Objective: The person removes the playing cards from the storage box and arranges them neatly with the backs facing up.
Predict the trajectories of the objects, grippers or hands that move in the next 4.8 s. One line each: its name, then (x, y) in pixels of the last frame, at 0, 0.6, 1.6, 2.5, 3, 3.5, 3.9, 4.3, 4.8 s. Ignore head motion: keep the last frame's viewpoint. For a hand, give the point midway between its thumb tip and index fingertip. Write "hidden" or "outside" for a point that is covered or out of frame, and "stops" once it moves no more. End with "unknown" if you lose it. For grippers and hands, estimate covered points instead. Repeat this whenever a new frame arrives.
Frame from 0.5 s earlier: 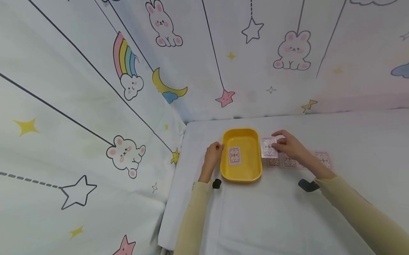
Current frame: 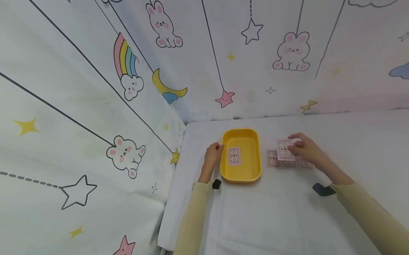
pink-backed playing card: (286, 149) (306, 153) (342, 162) stops
right hand: (290, 142) (310, 145) (350, 153) (349, 154) (331, 147) (309, 146) (288, 144) (271, 143) (247, 144)

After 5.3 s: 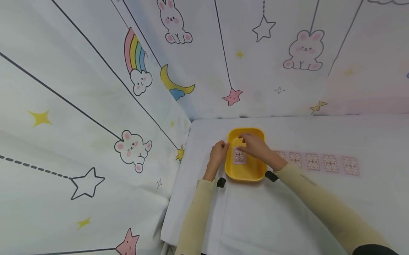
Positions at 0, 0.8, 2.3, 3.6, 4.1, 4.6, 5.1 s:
pink-backed playing card: (240, 156) (238, 155) (246, 150) (296, 151) (311, 154) (332, 158) (352, 164)
right hand: (239, 145) (242, 155) (251, 144) (300, 144) (316, 147) (339, 151) (360, 156)

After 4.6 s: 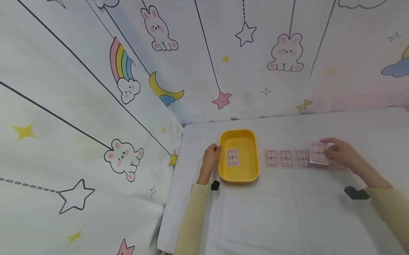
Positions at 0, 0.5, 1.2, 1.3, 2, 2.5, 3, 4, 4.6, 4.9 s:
pink-backed playing card: (319, 154) (338, 158) (355, 161) (357, 162) (360, 162) (359, 161) (358, 161) hidden (358, 162) (358, 162)
right hand: (326, 146) (345, 150) (360, 153) (362, 153) (363, 153) (361, 154) (362, 152) (319, 134) (289, 136) (272, 137)

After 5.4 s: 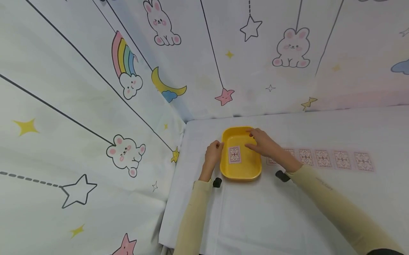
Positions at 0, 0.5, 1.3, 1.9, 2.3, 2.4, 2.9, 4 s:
pink-backed playing card: (235, 154) (235, 154) (233, 155) (232, 155) (233, 154) (233, 153) (236, 148) (285, 145)
right hand: (247, 139) (234, 148) (235, 156) (237, 150) (240, 144) (240, 145) (243, 142) (291, 138)

